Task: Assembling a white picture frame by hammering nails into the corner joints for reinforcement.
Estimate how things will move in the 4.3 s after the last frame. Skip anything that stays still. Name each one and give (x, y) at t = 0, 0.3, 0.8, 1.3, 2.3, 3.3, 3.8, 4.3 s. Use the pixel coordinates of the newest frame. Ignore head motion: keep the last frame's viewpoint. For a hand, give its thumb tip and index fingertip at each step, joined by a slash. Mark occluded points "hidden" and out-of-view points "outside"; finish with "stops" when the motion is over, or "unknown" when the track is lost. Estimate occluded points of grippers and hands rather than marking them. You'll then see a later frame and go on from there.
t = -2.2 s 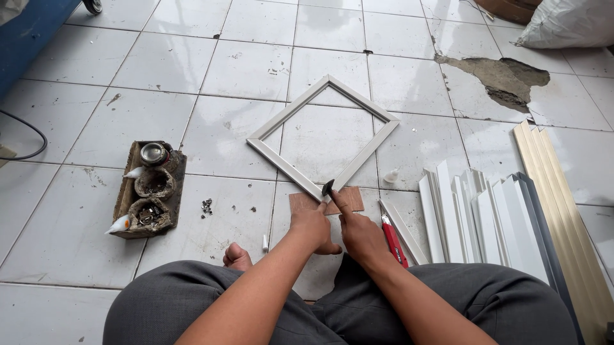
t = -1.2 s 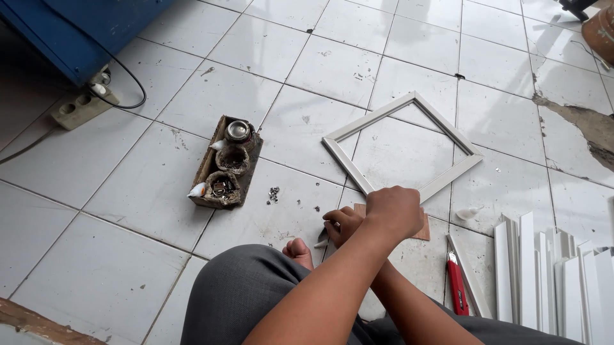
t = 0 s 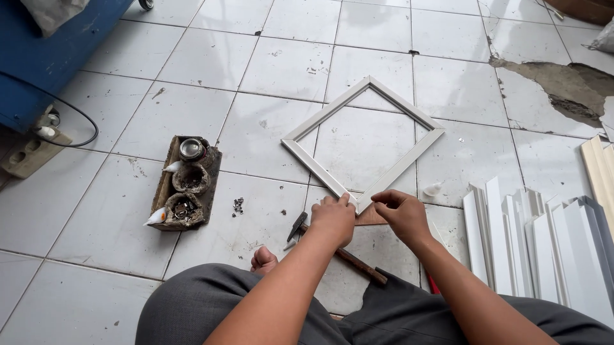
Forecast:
small hammer with wooden handle: (340, 252) (340, 252) (340, 252) (340, 252) (339, 250) (381, 220) (377, 218) (371, 218)
small metal nail: (373, 201) (360, 199) (360, 203) (360, 205) (358, 209) (358, 209) (358, 209) hidden
left hand: (345, 225)/(348, 208) (343, 226)/(350, 208) (343, 228)/(352, 207) (343, 228)/(352, 207) (333, 214)/(333, 209) (358, 261)/(357, 241) (362, 263)/(358, 240) (368, 271)/(355, 247)
right hand: (376, 204)/(372, 197) (369, 203)/(361, 193) (366, 207)/(363, 185) (366, 209)/(364, 185) (333, 240)/(337, 229) (385, 236)/(382, 209) (383, 234)/(377, 205) (379, 233)/(368, 207)

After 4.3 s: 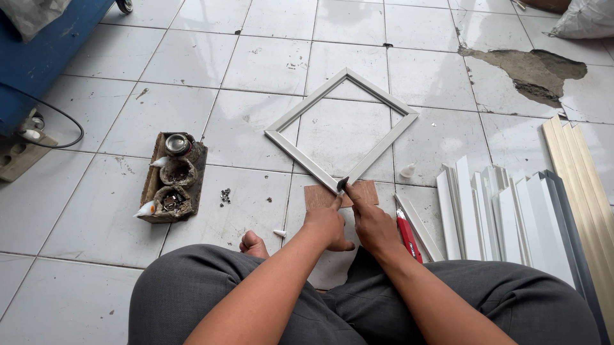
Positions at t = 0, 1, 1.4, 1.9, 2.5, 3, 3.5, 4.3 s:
white picture frame: (342, 128) (342, 128) (342, 128) (342, 128) (342, 128) (345, 123) (330, 113) (323, 132)
small hammer with wooden handle: (353, 199) (352, 198) (360, 189) (355, 201) (318, 228) stops
left hand: (350, 245)/(338, 225) (352, 246)/(338, 227) (352, 244)/(339, 227) (352, 246)/(340, 228) (281, 138)/(282, 137) (269, 131)/(270, 134) (300, 138)/(301, 144) (312, 151)/(309, 163)
right hand: (357, 208)/(346, 185) (356, 207)/(345, 183) (360, 200)/(356, 173) (359, 209)/(353, 188) (298, 193)/(298, 187) (312, 151)/(311, 143) (382, 150)/(367, 149) (356, 172)/(356, 177)

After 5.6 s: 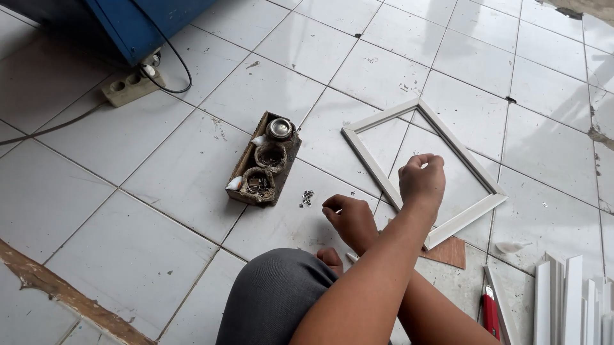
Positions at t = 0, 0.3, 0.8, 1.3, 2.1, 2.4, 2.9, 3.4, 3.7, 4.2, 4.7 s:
small hammer with wooden handle: (393, 271) (393, 271) (393, 271) (393, 271) (393, 271) (393, 271) (394, 268) (478, 262) (470, 264) (462, 254) (458, 260)
small metal nail: hidden (299, 202) (387, 222) (479, 243) (455, 236) (454, 237) (459, 249) (459, 249) (459, 249) hidden hidden
left hand: (440, 164)/(434, 160) (432, 164)/(428, 161) (434, 166)/(434, 165) (442, 276)/(440, 259) (443, 291)/(431, 272) (443, 293)/(432, 271) (407, 229)/(396, 225) (456, 292)/(448, 272) (440, 299)/(435, 276) (456, 312)/(431, 284) (457, 313)/(430, 281)
right hand: (327, 210)/(324, 204) (304, 204)/(307, 203) (382, 222)/(385, 221) (477, 241)/(472, 243) (451, 241)/(447, 236) (450, 241)/(446, 235) (411, 286)/(413, 262) (494, 276)/(489, 270) (490, 280)/(490, 250) (482, 269)/(478, 239) (473, 273)/(467, 246)

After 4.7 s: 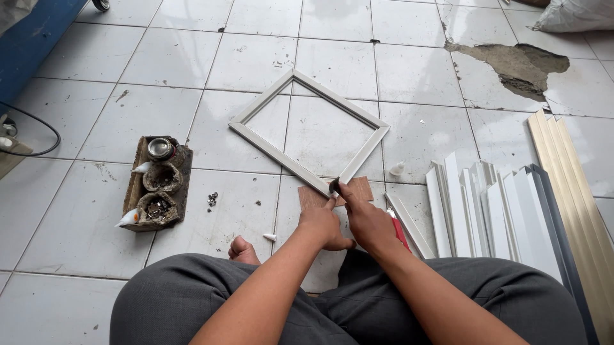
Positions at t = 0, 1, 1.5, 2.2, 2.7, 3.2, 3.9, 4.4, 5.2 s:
small hammer with wooden handle: (345, 199) (346, 199) (346, 200) (344, 208) (334, 219) (324, 230) stops
small metal nail: hidden hidden hidden hidden hidden hidden (183, 207) (341, 182) (340, 174)
left hand: (352, 243)/(333, 227) (352, 244)/(333, 228) (354, 244)/(333, 226) (342, 242)/(326, 239) (302, 164)/(297, 159) (248, 145)/(264, 138) (253, 147)/(263, 141) (314, 177)/(313, 175) (348, 225)/(340, 209)
right hand: (349, 206)/(339, 185) (348, 205)/(340, 185) (348, 205)/(341, 185) (342, 215)/(342, 199) (258, 219)/(253, 212) (188, 216)/(195, 212) (193, 207)/(195, 206) (350, 186)/(340, 174) (347, 184)/(338, 175)

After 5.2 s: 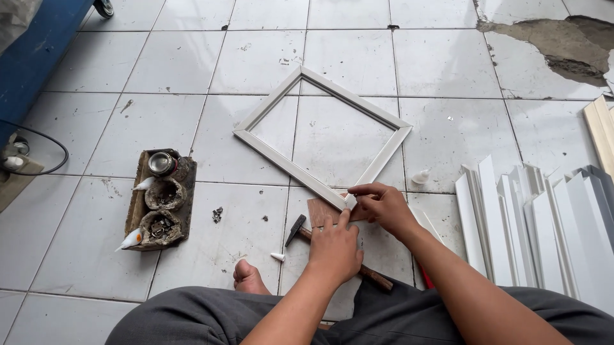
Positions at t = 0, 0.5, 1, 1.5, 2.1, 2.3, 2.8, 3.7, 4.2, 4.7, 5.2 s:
small hammer with wooden handle: (343, 257) (343, 257) (343, 257) (343, 257) (374, 219) (385, 206) (366, 213) (357, 214) (359, 217) (365, 207) (361, 214)
small metal nail: (349, 195) (348, 203) (346, 204) (345, 205) (338, 219) (338, 219) (338, 219) (338, 219) hidden hidden hidden
left hand: (360, 253)/(351, 233) (364, 258)/(352, 236) (365, 258)/(351, 237) (361, 255)/(346, 235) (308, 196)/(307, 198) (330, 218)/(328, 227) (354, 265)/(348, 244) (363, 279)/(342, 256) (366, 281)/(343, 254) stops
right hand: (359, 204)/(349, 193) (352, 207)/(346, 186) (350, 206)/(345, 186) (349, 206)/(346, 186) (322, 234)/(322, 233) (375, 225)/(375, 215) (364, 232)/(356, 209) (359, 227)/(348, 204) (362, 230)/(351, 211) (364, 221)/(357, 193) (359, 228)/(351, 203)

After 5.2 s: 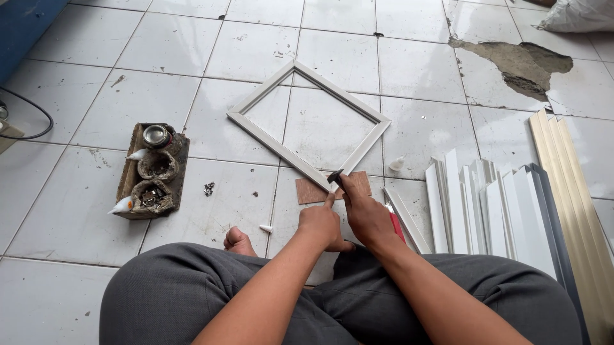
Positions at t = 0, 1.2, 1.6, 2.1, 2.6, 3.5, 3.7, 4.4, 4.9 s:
white picture frame: (309, 123) (309, 123) (318, 102) (343, 124) (321, 122) (331, 122) stops
small hammer with wooden handle: (346, 192) (326, 225) stops
left hand: (353, 245)/(327, 224) (278, 147)/(278, 148) (202, 125)/(203, 129) (264, 162)/(273, 164) (282, 158)/(287, 161) (301, 154)/(296, 165) (327, 144)/(323, 140) (289, 164)/(281, 155) (266, 146)/(266, 140)
right hand: (348, 196)/(341, 176) (293, 170)/(290, 151) (333, 141)/(330, 134) (412, 143)/(396, 142) (357, 168)/(350, 166) (353, 161)/(354, 163) (353, 171)/(359, 165) (212, 199)/(209, 196) (183, 196)/(181, 193)

